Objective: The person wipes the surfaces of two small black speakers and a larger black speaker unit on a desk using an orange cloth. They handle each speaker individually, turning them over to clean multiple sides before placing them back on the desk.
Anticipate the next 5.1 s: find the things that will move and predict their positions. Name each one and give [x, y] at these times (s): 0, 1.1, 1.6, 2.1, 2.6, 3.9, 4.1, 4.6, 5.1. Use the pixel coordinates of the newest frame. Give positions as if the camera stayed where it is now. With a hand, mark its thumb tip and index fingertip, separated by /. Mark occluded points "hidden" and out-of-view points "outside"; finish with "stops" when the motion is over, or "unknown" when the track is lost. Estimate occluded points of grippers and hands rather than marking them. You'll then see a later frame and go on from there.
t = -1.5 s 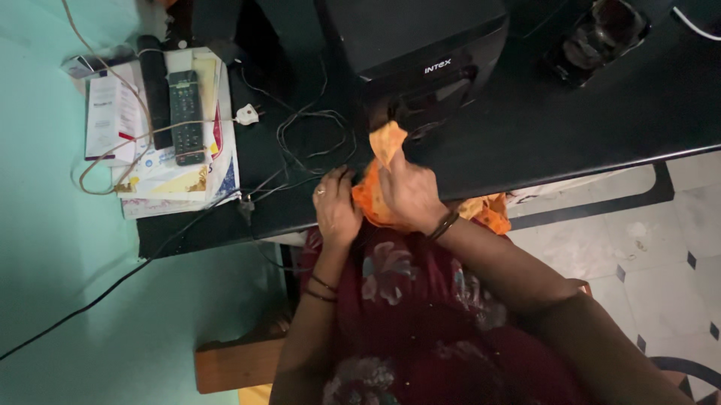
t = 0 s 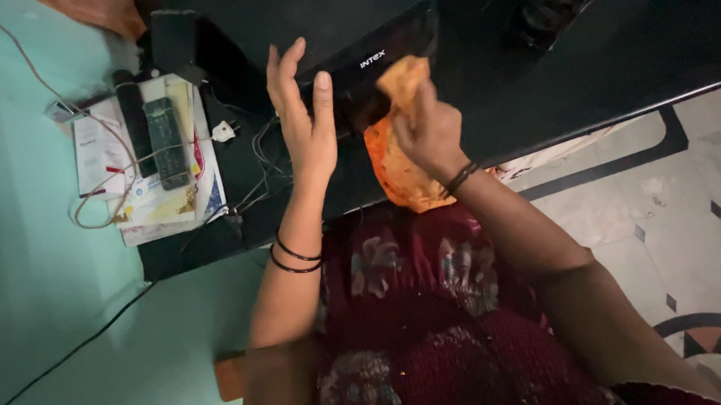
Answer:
orange cloth: [403, 146] [407, 153] [406, 151] [398, 115] [399, 130] [415, 135] [395, 120] [395, 114] [390, 126]
left hand: [324, 80]/[300, 51] [327, 82]/[301, 49] [325, 80]/[298, 52] [322, 83]/[303, 51] [300, 100]/[304, 56] [432, 232]/[433, 230] [438, 236]/[435, 235] [436, 234]/[438, 229] [438, 231]/[440, 222]
right hand: [396, 114]/[406, 85] [411, 117]/[431, 76] [412, 103]/[429, 69] [342, 147]/[346, 113] [356, 158]/[350, 123] [395, 113]/[398, 73] [371, 126]/[359, 104] [371, 116]/[360, 93] [367, 121]/[356, 98]

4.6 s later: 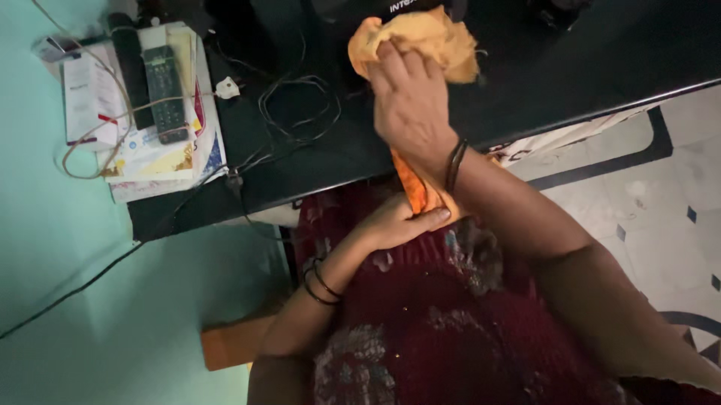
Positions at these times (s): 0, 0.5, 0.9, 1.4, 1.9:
orange cloth: [415, 84] [407, 97] [394, 152] stops
right hand: [389, 84]/[380, 57] [384, 89]/[376, 63] [377, 126]/[376, 89] [379, 123]/[380, 79] [382, 134]/[381, 92]

